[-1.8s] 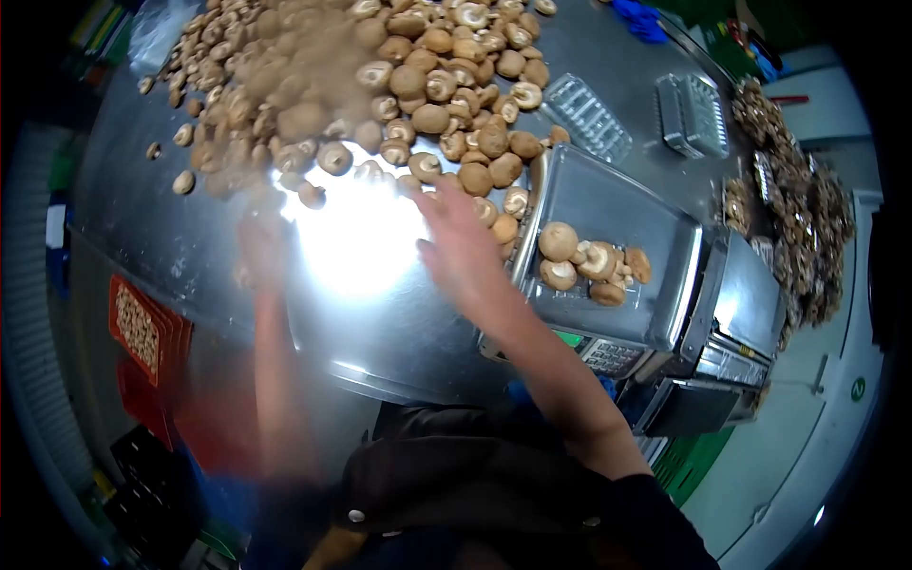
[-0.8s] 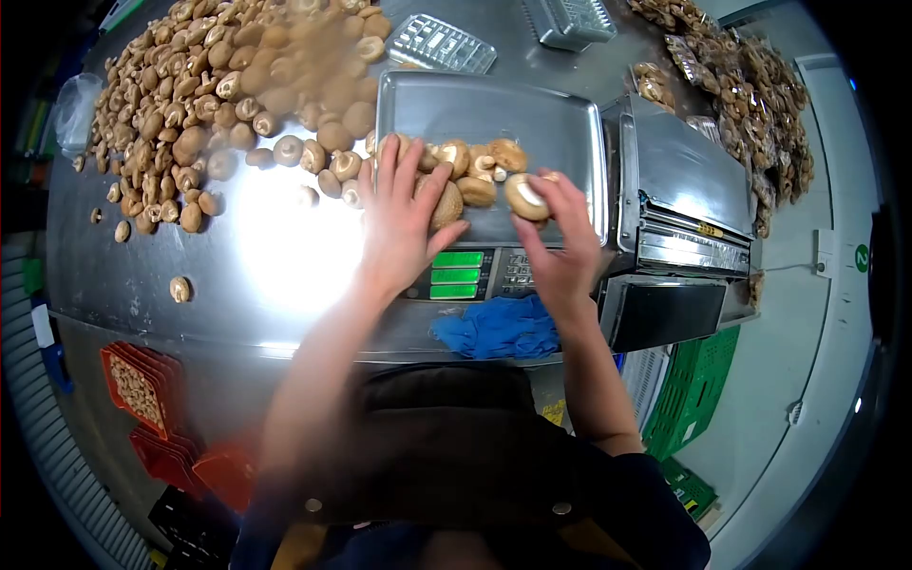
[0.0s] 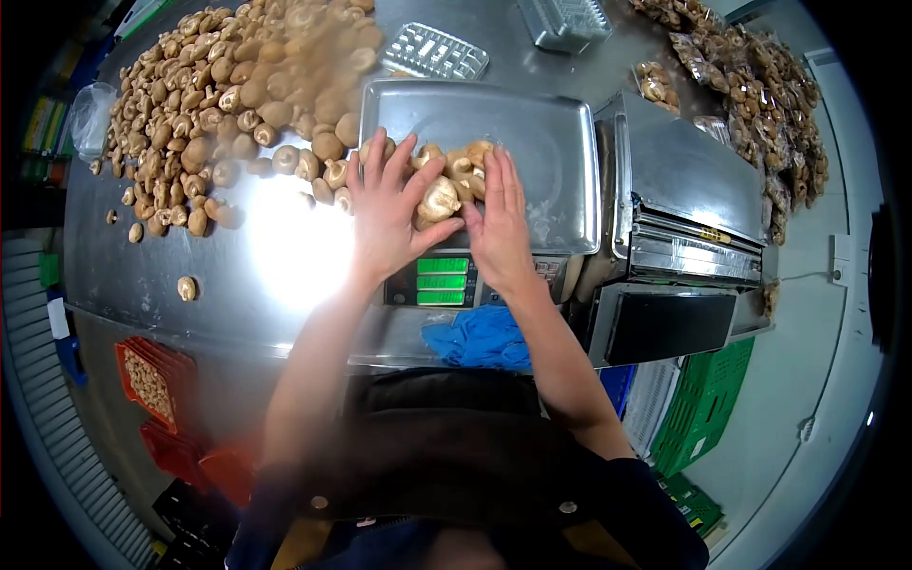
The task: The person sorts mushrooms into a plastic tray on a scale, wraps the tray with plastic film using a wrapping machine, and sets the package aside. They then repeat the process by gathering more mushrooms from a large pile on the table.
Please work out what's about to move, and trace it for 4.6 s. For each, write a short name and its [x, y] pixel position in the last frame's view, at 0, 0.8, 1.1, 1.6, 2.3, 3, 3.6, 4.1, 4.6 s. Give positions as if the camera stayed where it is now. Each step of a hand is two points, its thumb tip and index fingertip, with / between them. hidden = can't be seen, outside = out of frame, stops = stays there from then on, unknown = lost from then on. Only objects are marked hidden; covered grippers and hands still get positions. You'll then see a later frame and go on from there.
clear plastic mushroom tray: [442, 180] [442, 180] [442, 180] [442, 180] [442, 180] [432, 183] [476, 182] [713, 191] [741, 203]
brown mushroom: [437, 198] [437, 198] [420, 203] [447, 167] [446, 168] [451, 171] [495, 171] [729, 185] [752, 199]
large round brown mushroom: [422, 218] [422, 218] [422, 218] [422, 218] [422, 218] [415, 217] [447, 223] [692, 208] [733, 221]
left hand: [457, 219]/[439, 161] [416, 208]/[403, 159] [420, 212]/[397, 157] [336, 201]/[314, 171] [319, 193]/[308, 175] [353, 204]/[350, 176] [398, 214]/[387, 186] [686, 194]/[676, 173] [686, 228]/[700, 210]
right hand: [464, 202]/[492, 154] [474, 229]/[478, 181] [446, 218]/[427, 180] [460, 187]/[465, 145] [511, 189]/[505, 171] [510, 189]/[509, 164] [551, 188]/[549, 164] [736, 209]/[732, 191] [763, 263]/[766, 245]

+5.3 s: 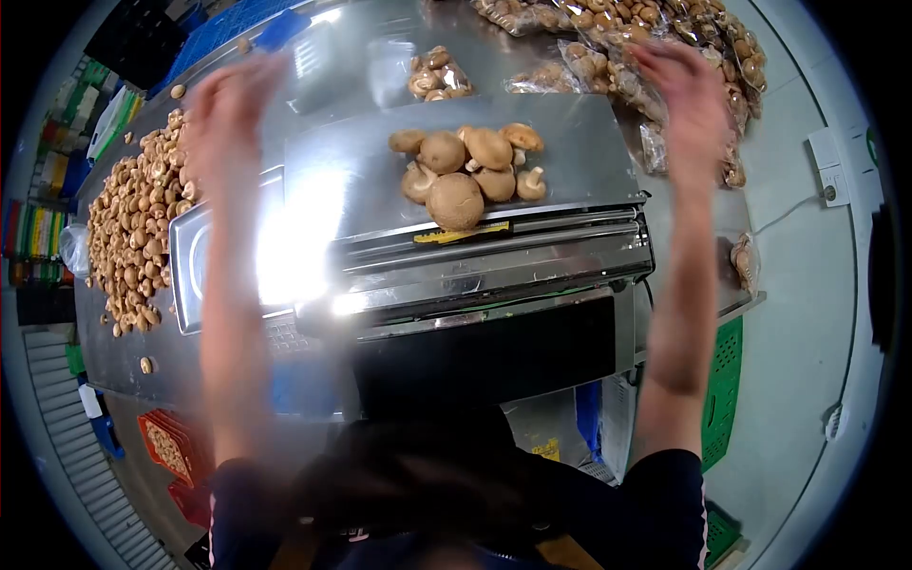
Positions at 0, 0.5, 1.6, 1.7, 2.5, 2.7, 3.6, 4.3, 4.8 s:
clear plastic mushroom tray: [467, 167] [479, 227] [393, 447] [380, 458] [358, 510] [518, 374] hidden hidden hidden
sheet of clear plastic film: [463, 142] [483, 220] [397, 445] [386, 456] [372, 492] [524, 363] hidden hidden hidden
brown mushroom: [489, 148] [522, 237] [397, 430] hidden hidden hidden hidden hidden hidden
large round brown mushroom: [455, 201] [464, 274] [369, 463] hidden hidden hidden hidden hidden hidden
left hand: [243, 90]/[255, 68] [409, 226]/[406, 204] [342, 421]/[347, 425] [334, 433]/[342, 434] [318, 532]/[369, 530] [369, 439]/[385, 437] [206, 383]/[212, 378] [121, 231]/[121, 221] [133, 221]/[131, 213]
right hand: [670, 66]/[660, 38] [581, 163]/[568, 194] [416, 432]/[417, 432] [382, 445]/[379, 444] [401, 478]/[394, 470] [609, 376]/[581, 368] [207, 327]/[219, 339] [135, 309]/[138, 303] [147, 283]/[150, 275]

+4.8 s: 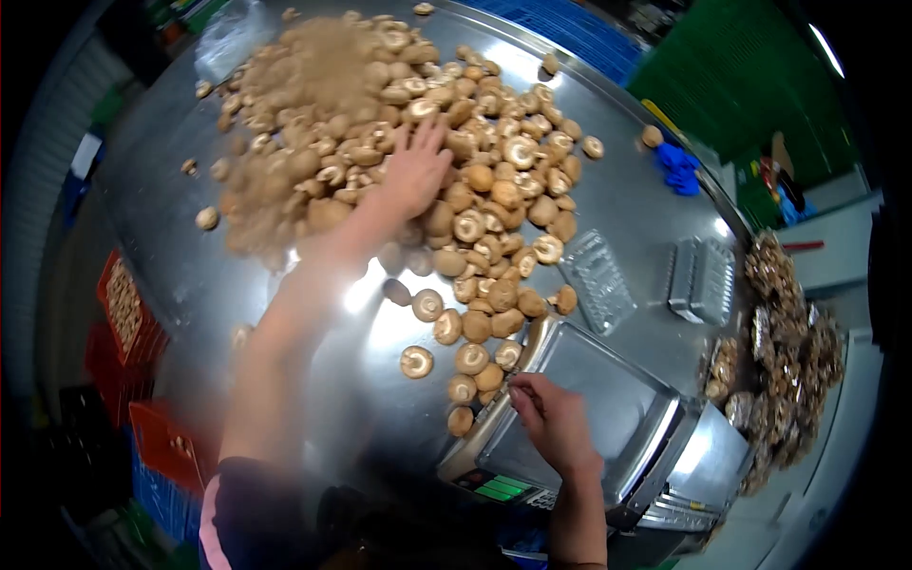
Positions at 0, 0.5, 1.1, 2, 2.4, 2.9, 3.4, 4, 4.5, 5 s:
clear plastic mushroom tray: [598, 281] [594, 273] [590, 271] [378, 471] [388, 475] [361, 454] [392, 411] [434, 261] [404, 324] [545, 435]
left hand: [436, 170]/[440, 153] [186, 404]/[197, 388] [211, 355]/[206, 342] [345, 401]/[332, 375] [365, 476]/[352, 451] [301, 427]/[307, 413] [336, 406]/[346, 401] [393, 262]/[399, 247] [346, 338]/[347, 308] [486, 443]/[496, 417]
right hand: [513, 398]/[517, 384] [599, 303]/[612, 270] [586, 309]/[615, 259] [391, 427]/[397, 396] [406, 475]/[407, 443] [399, 456]/[425, 428] [421, 431]/[419, 420] [481, 282]/[480, 269] [457, 356]/[469, 328] [584, 462]/[596, 446]

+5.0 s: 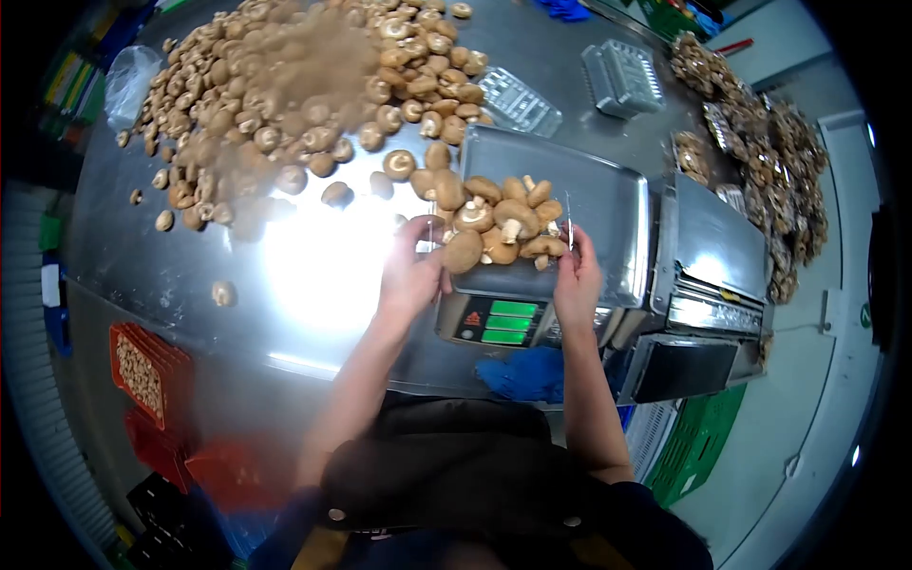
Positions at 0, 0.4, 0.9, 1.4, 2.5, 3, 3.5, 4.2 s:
clear plastic mushroom tray: [499, 224] [554, 237] [565, 240] [565, 240] [740, 260] [756, 274] [756, 274] [758, 312]
sheet of clear plastic film: hidden hidden hidden hidden [714, 315] [718, 314] [725, 315] [739, 302]
left hand: [443, 253]/[443, 226] [486, 237]/[483, 223] [546, 225]/[541, 184] [537, 203]/[529, 175] [715, 261]/[710, 243] [725, 308]/[739, 302] [714, 328]/[719, 325] [749, 286]/[735, 291]
right hand: [562, 247]/[566, 226] [609, 272]/[615, 255] [622, 250]/[631, 221] [625, 240]/[627, 219] [755, 282]/[756, 264] [754, 322]/[755, 313] [767, 340]/[764, 336] [783, 303]/[776, 313]

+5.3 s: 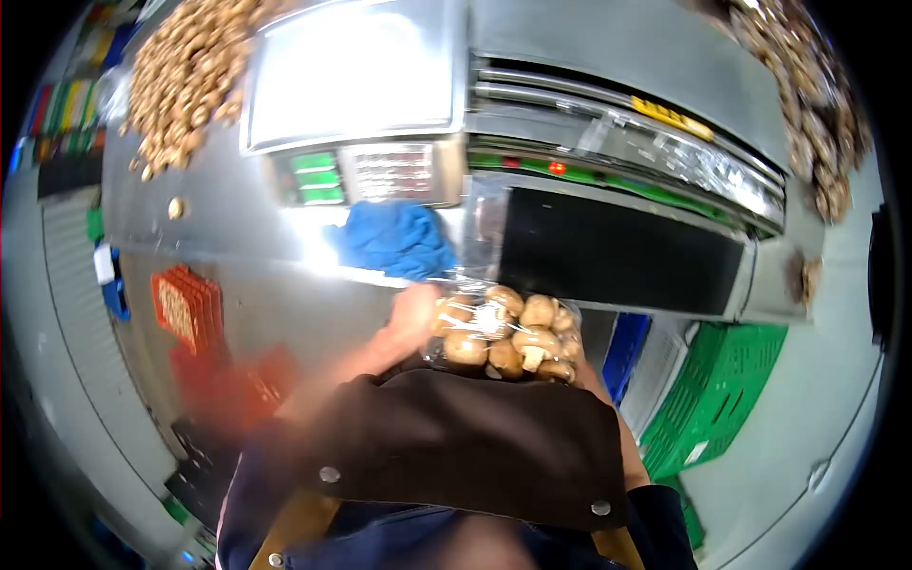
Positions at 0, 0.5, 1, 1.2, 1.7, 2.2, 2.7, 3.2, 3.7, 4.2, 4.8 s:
clear plastic mushroom tray: [504, 335] [505, 348] [399, 341] [389, 341] [272, 131] hidden hidden hidden hidden hidden hidden
sheet of clear plastic film: [504, 335] [526, 330] [420, 311] [412, 309] [309, 89] hidden hidden hidden hidden hidden hidden
pile of brown mushrooms: [192, 71] [192, 71] [192, 71] [192, 71] [192, 71] [192, 71] [192, 71] [192, 71] [205, 67] [211, 76] [193, 103]
left hand: [447, 312]/[432, 308] [308, 438]/[326, 392] [363, 350]/[405, 330] [364, 330]/[409, 314] [350, 306]/[392, 306] [362, 310]/[382, 306] [298, 223]/[321, 223] [130, 150]/[138, 140] [135, 105]/[136, 104] [151, 79]/[149, 80] [162, 112]/[160, 104]
right hand: [552, 325]/[552, 339] [429, 316]/[441, 321] [343, 302]/[357, 302] [350, 325]/[362, 322] [353, 242]/[360, 237] [331, 130]/[344, 124] [269, 181]/[273, 179] [176, 73]/[186, 65] [178, 1]/outside [185, 24]/[200, 13] [190, 73]/[195, 69]

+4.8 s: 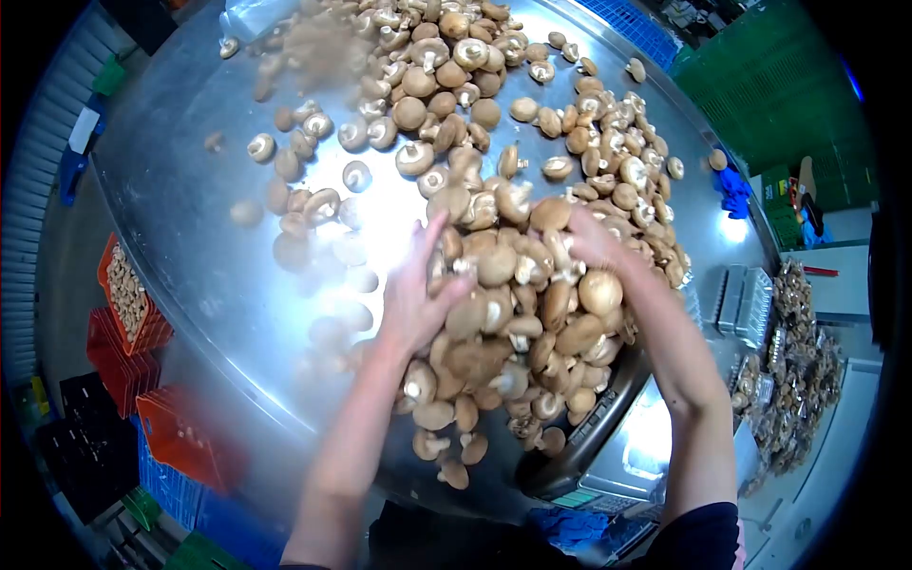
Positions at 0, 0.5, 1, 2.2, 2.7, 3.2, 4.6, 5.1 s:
pile of brown mushrooms: [506, 299] [527, 320] [517, 311] [533, 267] [548, 280] [514, 338] stops
left hand: [476, 283]/[444, 215] [420, 421]/[390, 366] [402, 238]/[409, 218] [387, 223]/[390, 219] [296, 343]/[284, 318] [297, 484]/[276, 463] [480, 508]/[502, 492] [492, 473]/[506, 465]
right hand: [535, 239]/[526, 218] [634, 314]/[613, 277] [646, 170]/[649, 156] [615, 125]/[614, 107] [579, 309]/[579, 254] [678, 352]/[703, 316] [606, 440]/[617, 409] [676, 342]/[704, 303]

